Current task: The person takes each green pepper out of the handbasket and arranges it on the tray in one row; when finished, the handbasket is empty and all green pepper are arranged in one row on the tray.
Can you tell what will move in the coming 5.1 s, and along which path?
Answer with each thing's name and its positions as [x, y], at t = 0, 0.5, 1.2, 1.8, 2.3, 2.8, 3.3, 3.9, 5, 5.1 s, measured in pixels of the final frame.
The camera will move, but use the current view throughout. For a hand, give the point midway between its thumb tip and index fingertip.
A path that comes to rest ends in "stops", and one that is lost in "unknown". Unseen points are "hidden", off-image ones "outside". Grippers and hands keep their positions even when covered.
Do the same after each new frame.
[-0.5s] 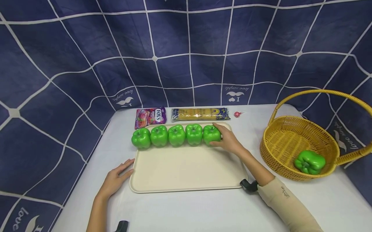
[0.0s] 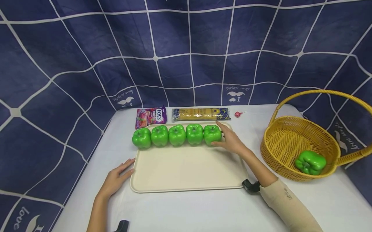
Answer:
green bell pepper: [311, 163] [311, 163] [311, 163] [310, 163] [310, 163] [301, 156] [298, 152] [297, 151] [302, 149] [300, 145]
right hand: [213, 132] [239, 137] [301, 149] [309, 160] [309, 160] [301, 152] [296, 152] [294, 150] [306, 148] [305, 145]

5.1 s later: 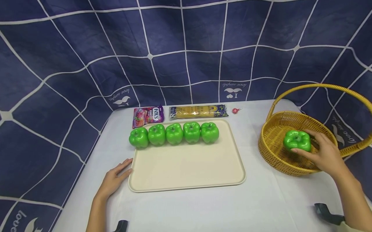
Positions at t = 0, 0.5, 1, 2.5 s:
green bell pepper: [297, 141] [269, 127] [236, 128] hidden
right hand: [302, 141] [271, 128] [236, 126] unknown

